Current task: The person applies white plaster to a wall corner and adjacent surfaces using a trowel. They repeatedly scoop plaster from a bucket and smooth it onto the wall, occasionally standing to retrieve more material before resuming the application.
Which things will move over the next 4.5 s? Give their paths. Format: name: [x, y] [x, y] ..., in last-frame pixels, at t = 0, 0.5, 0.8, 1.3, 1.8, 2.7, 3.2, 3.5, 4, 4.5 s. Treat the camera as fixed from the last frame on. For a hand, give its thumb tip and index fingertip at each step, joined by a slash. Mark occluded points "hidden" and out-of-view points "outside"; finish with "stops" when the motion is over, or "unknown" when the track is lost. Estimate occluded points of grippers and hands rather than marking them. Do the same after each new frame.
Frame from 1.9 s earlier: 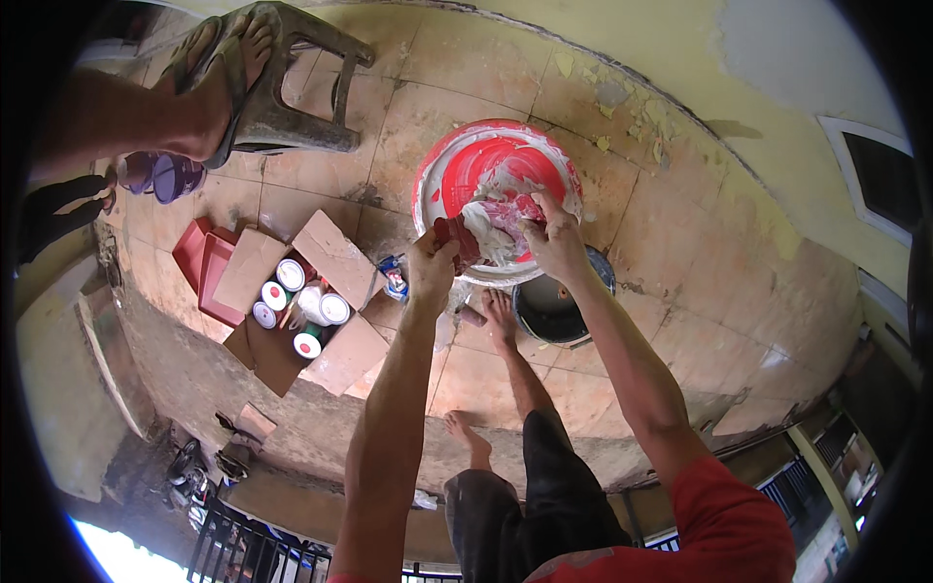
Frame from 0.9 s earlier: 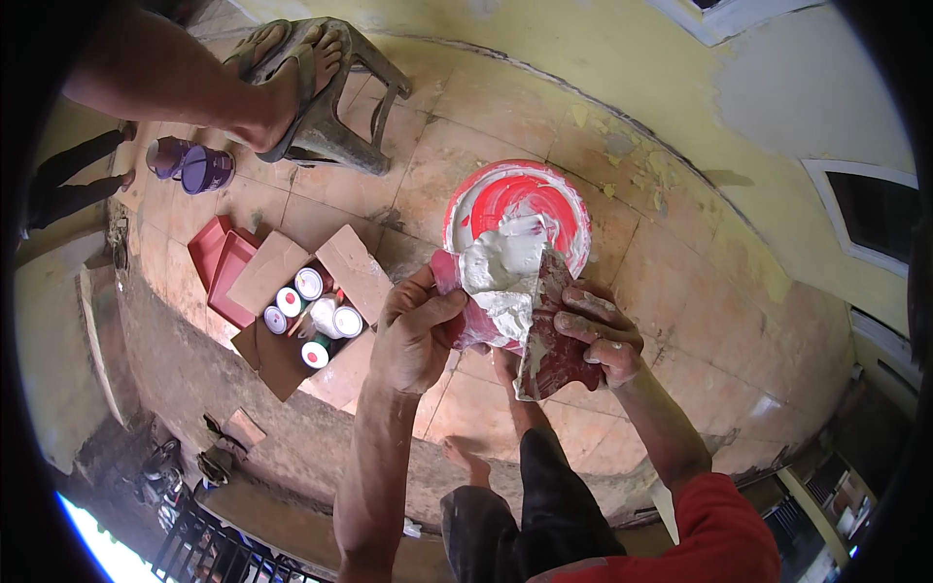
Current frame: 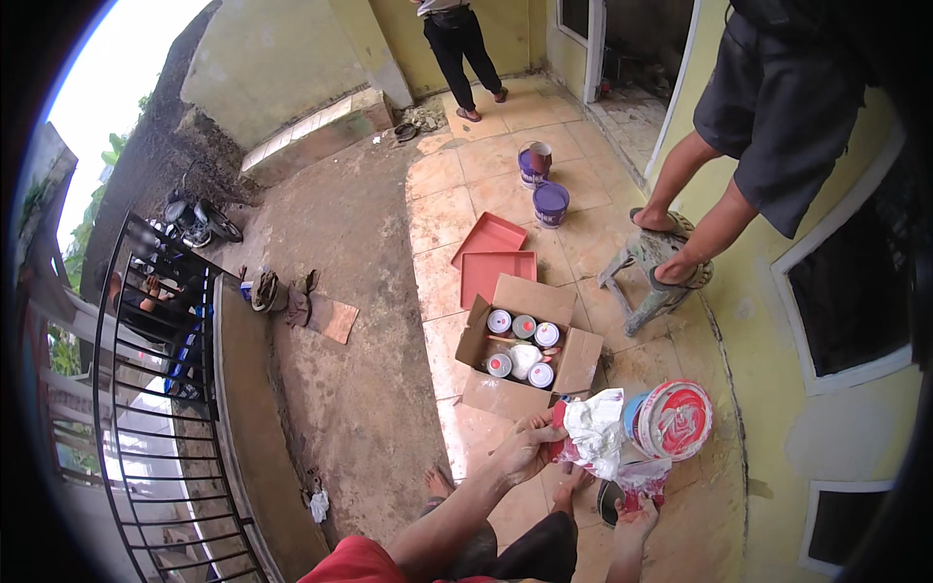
red plastic putty scraper: [588, 431] [281, 372] [261, 310] [249, 192] [282, 120] [314, 62] [321, 51] [329, 56] [354, 47] [368, 40]
red plastic putty scraper: [641, 482] [394, 381] [361, 309] [302, 154] [312, 114] [328, 47] [339, 36] [348, 54] [362, 53] [376, 37]
left hand: [566, 430]/[579, 412] [266, 386]/[270, 367] [248, 326]/[252, 311] [239, 205]/[241, 197] [273, 129]/[277, 124] [305, 66]/[309, 65] [316, 51]/[323, 48] [325, 58]/[330, 55] [348, 49]/[353, 47] [362, 42]/[366, 40]
right hand: [645, 498]/[648, 489] [409, 398]/[408, 386] [371, 311]/[371, 307] [311, 147]/[311, 145] [317, 110]/[319, 109] [330, 45]/[332, 46] [338, 34]/[346, 34] [347, 49]/[358, 50] [366, 49]/[367, 51] [381, 34]/[381, 35]

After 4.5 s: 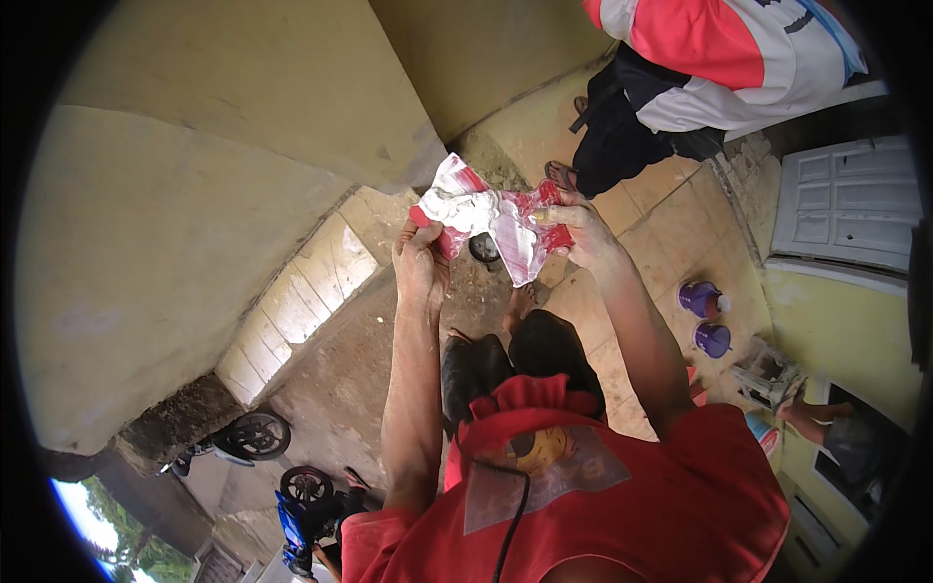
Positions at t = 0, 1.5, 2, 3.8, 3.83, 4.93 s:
red plastic putty scraper: [455, 206] [407, 218] [400, 221] [386, 240] [389, 238] [398, 232]
red plastic putty scraper: [526, 230] [436, 163] [450, 158] [462, 159] [468, 158] [462, 149]
left hand: [435, 223]/[436, 201] [403, 230]/[404, 220] [397, 234]/[396, 223] [387, 255]/[383, 243] [390, 252]/[386, 240] [398, 247]/[393, 234]
right hand: [541, 216]/[532, 208] [425, 170]/[442, 163] [441, 164]/[441, 165] [467, 158]/[462, 159] [474, 155]/[471, 156] [465, 154]/[468, 148]

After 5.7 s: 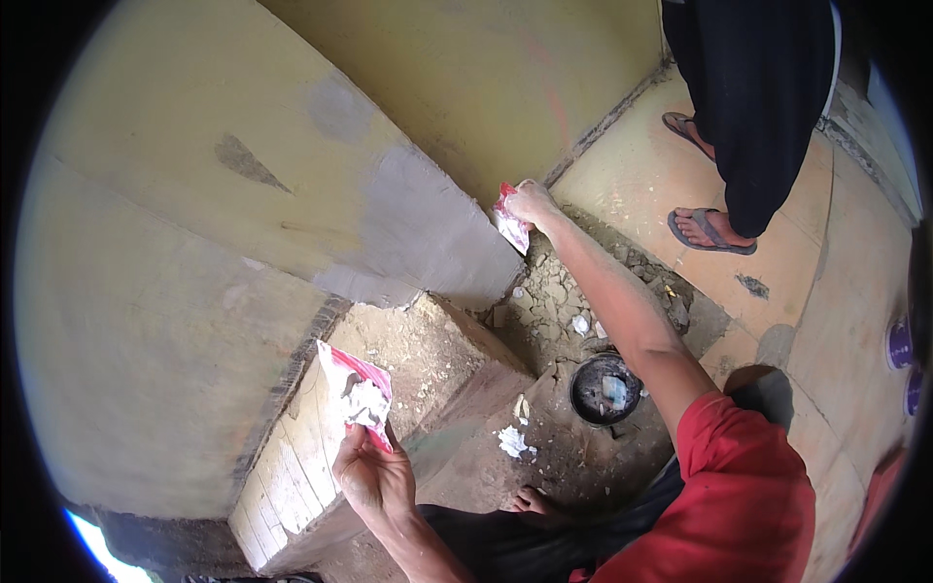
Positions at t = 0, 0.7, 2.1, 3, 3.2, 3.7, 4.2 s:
red plastic putty scraper: [512, 219] [448, 136] [472, 217] [388, 190] [426, 210] [472, 245] [370, 203]
right hand: [507, 207]/[513, 203] [457, 125]/[461, 130] [468, 242]/[475, 209] [388, 227]/[394, 235] [416, 242]/[419, 216] [451, 263]/[452, 258] [376, 242]/[375, 199]

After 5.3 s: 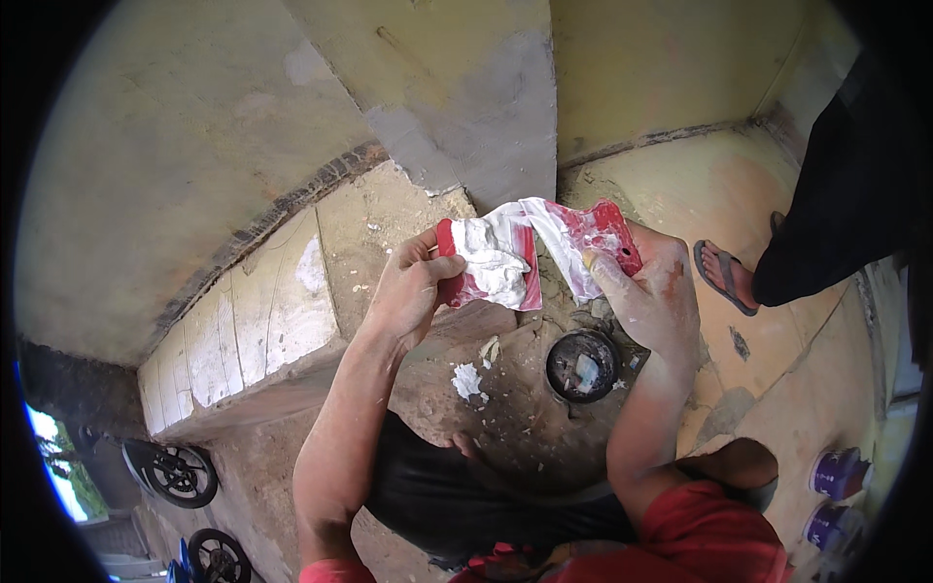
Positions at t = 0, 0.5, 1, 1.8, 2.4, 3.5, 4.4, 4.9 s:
red plastic putty scraper: [488, 262] [488, 212] [542, 269] [541, 337] [546, 236] [516, 226] [445, 261] [573, 231]
red plastic putty scraper: [583, 243] [569, 267] [632, 257] [587, 301] [623, 289] [601, 272] [573, 190] [626, 231]
left hand: [459, 261]/[473, 233] [469, 229]/[479, 199] [512, 268]/[531, 245] [527, 307]/[548, 300] [519, 239]/[521, 221] [478, 231]/[483, 213] [394, 271]/[403, 245] [550, 226]/[565, 204]
right hand: [598, 251]/[596, 241] [582, 267]/[578, 270] [642, 253]/[634, 255] [608, 296]/[603, 288] [637, 288]/[633, 285] [617, 282]/[614, 275] [603, 197]/[583, 183] [624, 268]/[625, 247]

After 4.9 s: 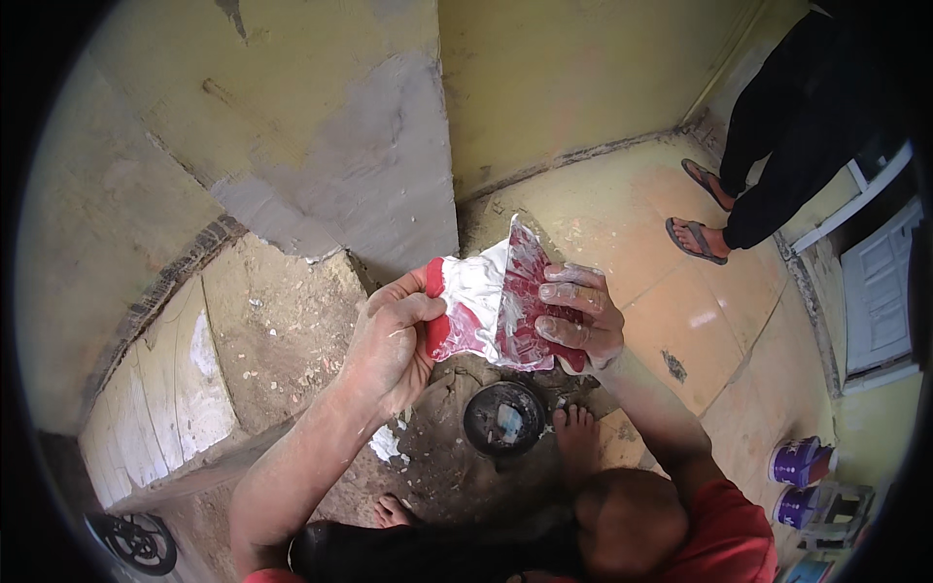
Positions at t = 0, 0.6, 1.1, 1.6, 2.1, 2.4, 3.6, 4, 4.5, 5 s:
red plastic putty scraper: [469, 306] [484, 277] [483, 328] [474, 334] [477, 334] [458, 321] [449, 348] [456, 354] [460, 364] [469, 364]
red plastic putty scraper: [535, 303] [568, 283] [564, 333] [548, 325] [531, 313] [503, 289] [444, 245] [421, 259] [445, 288] [382, 225]
left hand: [440, 305]/[459, 273] [449, 290]/[445, 259] [485, 358]/[463, 345] [482, 361]/[456, 348] [484, 359]/[458, 350] [462, 346]/[438, 335] [458, 371]/[438, 366] [465, 375]/[443, 370] [470, 388]/[447, 382] [478, 389]/[454, 381]
right hand: [534, 345]/[534, 326] [585, 293]/[577, 281] [586, 340]/[576, 323] [566, 335]/[558, 322] [545, 324]/[535, 317] [518, 295]/[506, 294] [460, 239]/[453, 242] [433, 239]/[428, 242] [452, 279]/[445, 277] [390, 201]/[390, 206]

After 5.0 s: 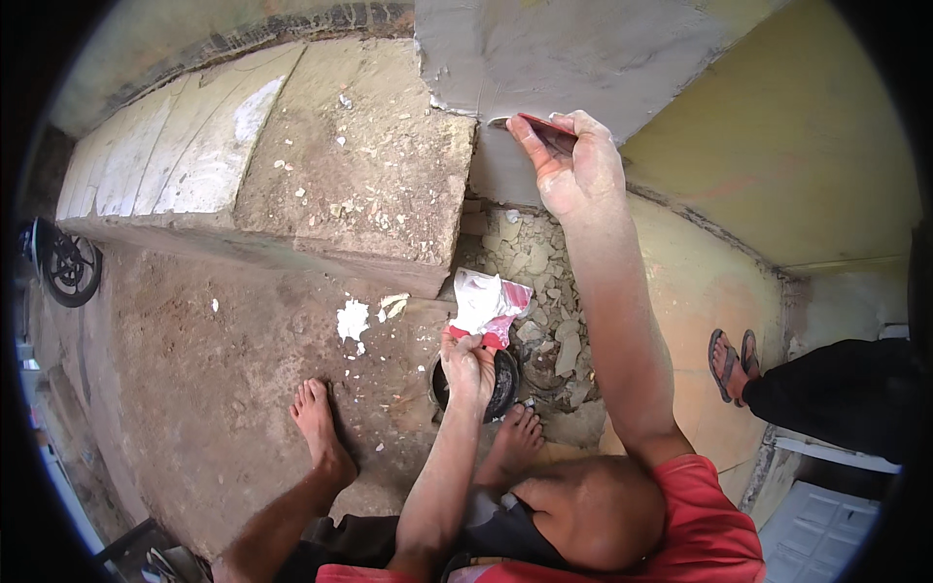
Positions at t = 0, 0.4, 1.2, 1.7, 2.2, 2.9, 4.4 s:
red plastic putty scraper: [488, 309] [494, 310] [478, 325] [486, 321] [495, 315] [470, 328] [520, 320]
red plastic putty scraper: [535, 128] [636, 134] [538, 238] [594, 124] [723, 149] [546, 69] [624, 339]
left hand: [480, 338]/[463, 313] [483, 340]/[467, 315] [466, 353]/[451, 329] [473, 348]/[462, 322] [479, 345]/[466, 317] [463, 355]/[450, 331] [504, 293]/[519, 273]
right hand: [562, 115]/[555, 118] [673, 161]/[642, 136] [554, 231]/[545, 224] [625, 111]/[612, 119] [747, 182]/[715, 150] [591, 53]/[577, 56] [632, 347]/[627, 339]

